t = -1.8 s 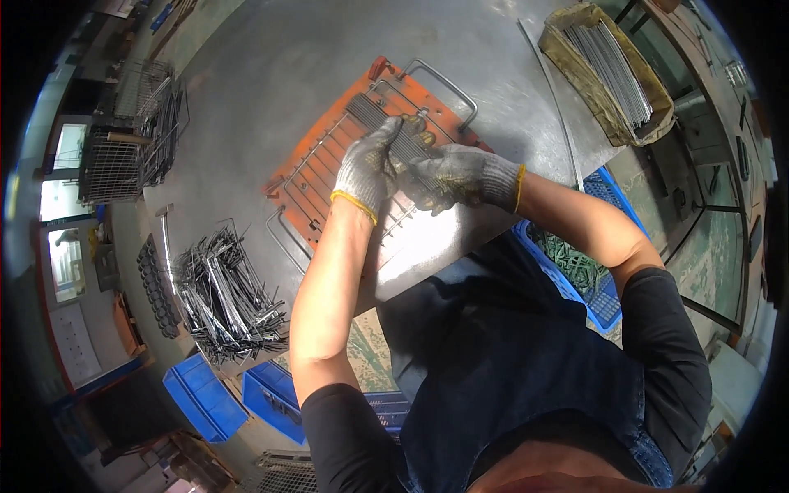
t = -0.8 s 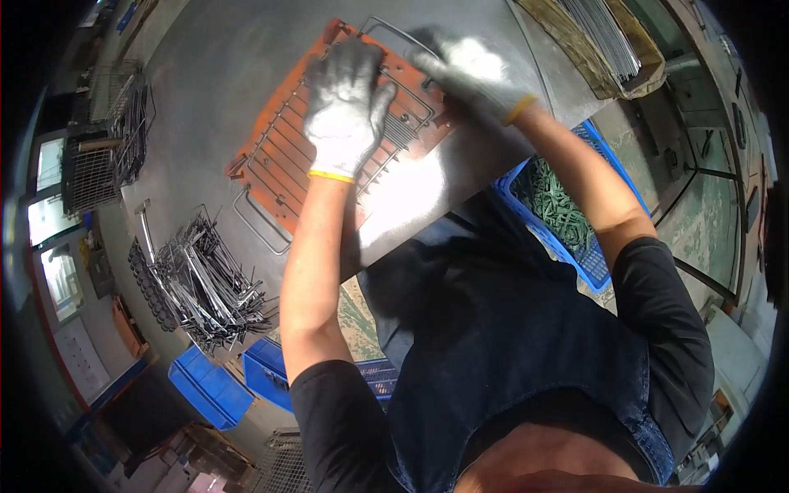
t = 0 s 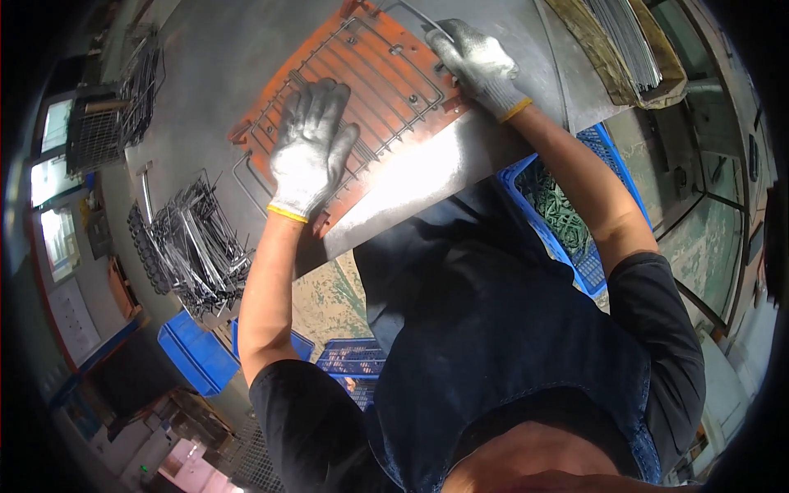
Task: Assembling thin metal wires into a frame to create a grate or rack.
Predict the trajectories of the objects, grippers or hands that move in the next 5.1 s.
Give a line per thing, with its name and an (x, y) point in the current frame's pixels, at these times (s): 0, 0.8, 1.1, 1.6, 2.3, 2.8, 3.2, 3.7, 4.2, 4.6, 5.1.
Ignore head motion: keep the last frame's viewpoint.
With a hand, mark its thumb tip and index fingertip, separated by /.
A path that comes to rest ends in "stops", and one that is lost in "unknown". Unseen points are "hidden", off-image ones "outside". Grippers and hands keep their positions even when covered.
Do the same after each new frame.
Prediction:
orange jig with metal handles: (349, 113) (359, 101) (361, 94) (364, 95) (368, 96) (369, 92) (376, 98) (380, 104) (360, 95) stops
bundle of straight wires: (333, 123) (322, 132) (319, 135) (308, 140) (310, 152) (309, 140) (290, 69) (278, 77) (425, 72) (636, 18) hidden
right hand: (435, 39)/(438, 35) (455, 30)/(454, 24) (458, 23)/(460, 21) (463, 28)/(459, 21) (468, 35)/(461, 26) (470, 40)/(462, 31) (468, 38)/(469, 26) (478, 38)/(478, 32) (419, 51)/(407, 27) outside (613, 27)/(623, 21)

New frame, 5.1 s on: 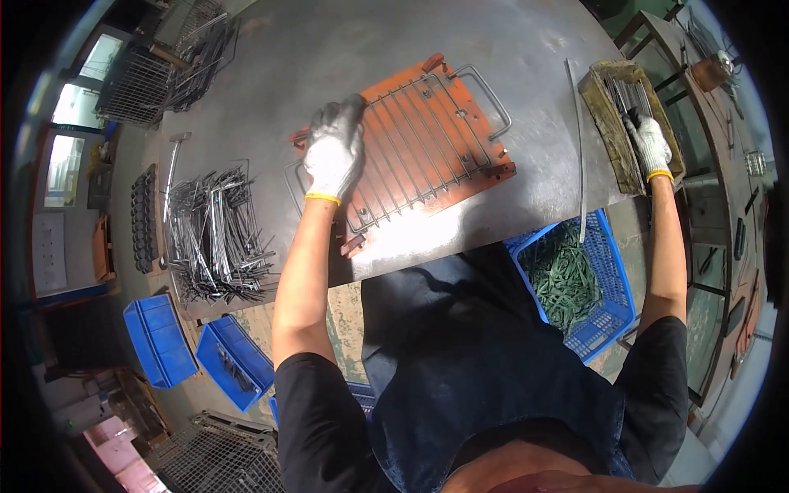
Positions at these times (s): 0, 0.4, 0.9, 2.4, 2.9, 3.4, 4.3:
bent metal wires: hidden hidden (220, 198) (185, 174) (425, 121) (417, 121) (431, 131)
left hand: (355, 120)/(351, 98) (368, 121)/(373, 98) (207, 177)/(202, 168) (183, 163)/(188, 163) (420, 102)/(436, 111) (434, 114)/(405, 103) (447, 116)/(427, 87)
right hand: (625, 120)/(634, 114) (634, 96)/(638, 84) (496, 103)/(498, 98) (525, 101)/(524, 89) (487, 188)/(473, 168) (457, 168)/(457, 161) (475, 157)/(475, 131)

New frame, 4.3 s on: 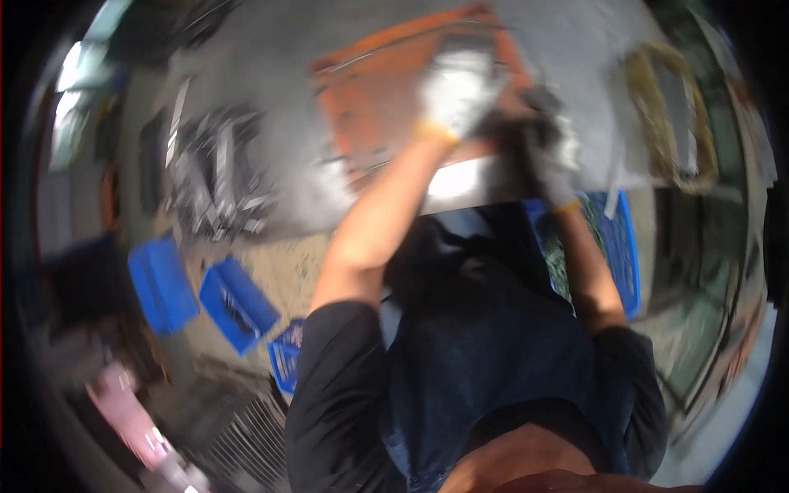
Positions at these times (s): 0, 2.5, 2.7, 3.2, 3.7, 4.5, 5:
bent metal wires: (483, 86) (368, 104) (369, 109) (366, 120) stops
left hand: (502, 74)/(484, 43) (390, 104)/(383, 94) (392, 109)/(387, 92) (393, 112)/(385, 87) (401, 112)/(389, 83) (404, 117)/(403, 86) (398, 120)/(391, 105)
right hand: (524, 119)/(528, 94) (393, 195)/(391, 177) (393, 198)/(393, 179) (381, 189)/(379, 166) (389, 194)/(392, 171) (386, 193)/(392, 175) (392, 83)/(386, 64)

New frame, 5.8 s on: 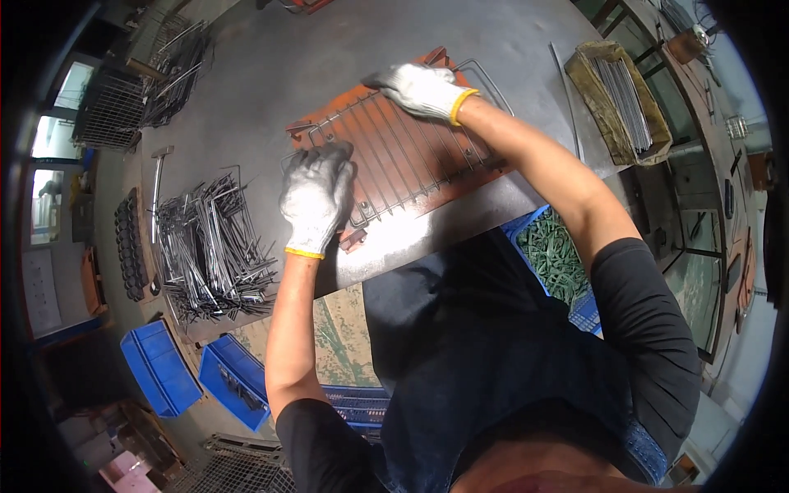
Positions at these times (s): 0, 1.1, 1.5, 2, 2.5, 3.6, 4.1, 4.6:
orange jig with metal handles: (397, 145) (393, 141) (425, 62) outside outside outside outside hidden
orange jig with metal handles: (311, 4) (311, 4) (311, 4) (311, 4) (311, 4) (310, 35) (289, 75) (347, 130)
long flat metal strip: (572, 108) (572, 108) (572, 108) (572, 108) (572, 108) (572, 108) (529, 112) (533, 127)
left hand: (352, 167)/(348, 149) (299, 203)/(314, 215) (368, 140)/(386, 147) (360, 158)/(352, 137) (334, 172)/(318, 161) (298, 76)/(271, 103) (255, 144)/(241, 149) (279, 212)/(249, 196)
right hand: (385, 88)/(371, 80) (518, 133)/(513, 120) (507, 142)/(500, 125) (497, 138)/(492, 125) (490, 117)/(485, 105) (536, 153)/(531, 140) (519, 167)/(528, 156) (536, 184)/(539, 171)

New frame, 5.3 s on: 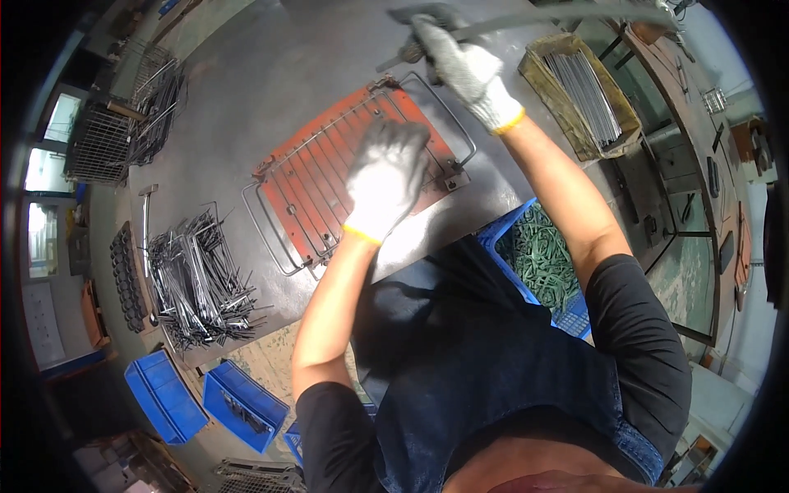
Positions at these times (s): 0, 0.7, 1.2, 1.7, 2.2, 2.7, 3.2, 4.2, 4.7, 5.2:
bundle of straight wires: hidden hidden hidden hidden (554, 88) (559, 74) (581, 70) (404, 169) (425, 244) (380, 166)
long flat metal strip: (505, 21) (396, 25) outside (500, 70) (551, 89) stops
left hand: (425, 154)/(424, 133) (423, 152)/(423, 138) (445, 130)/(445, 120) (415, 120)/(409, 115) (365, 138)/(367, 125) (362, 135)/(363, 121) (375, 118)/(368, 94) (436, 174)/(435, 161) (467, 249)/(469, 211) (395, 150)/(413, 154)
right hand: (420, 23)/(401, 22) (361, 39)/(352, 42) (463, 6)/(459, 14) (505, 104)/(521, 103) (526, 99)/(542, 99) (553, 69)/(547, 77) (575, 63)/(571, 67) (422, 204)/(408, 180) (440, 256)/(423, 227) (424, 221)/(413, 220)

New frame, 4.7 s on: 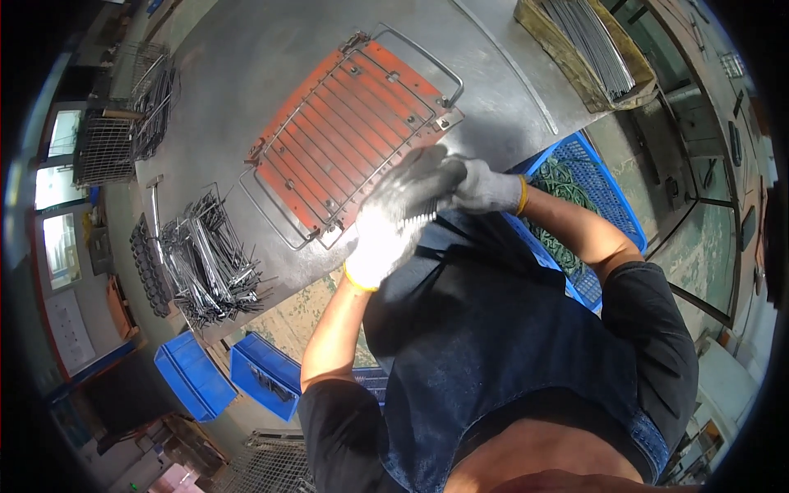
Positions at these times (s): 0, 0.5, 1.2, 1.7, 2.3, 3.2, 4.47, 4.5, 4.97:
bundle of straight wires: (417, 203) (373, 133) (374, 100) (387, 118) (337, 136) (315, 169) (310, 162) (311, 160) (294, 86)
left hand: (452, 207)/(453, 171) (384, 118)/(403, 119) (379, 91)/(370, 116) (390, 90)/(369, 61) (364, 112)/(349, 80) (351, 155)/(336, 115) (343, 130)/(311, 101) (343, 125)/(311, 97) (301, 74)/(290, 74)
right hand: (435, 214)/(419, 187) (418, 182)/(410, 180) (403, 150)/(386, 144) (435, 61)/(441, 48) (428, 70)/(428, 63) (448, 66)/(440, 53) (452, 49)/(450, 43) (453, 49)/(452, 43) (455, 60)/(455, 53)

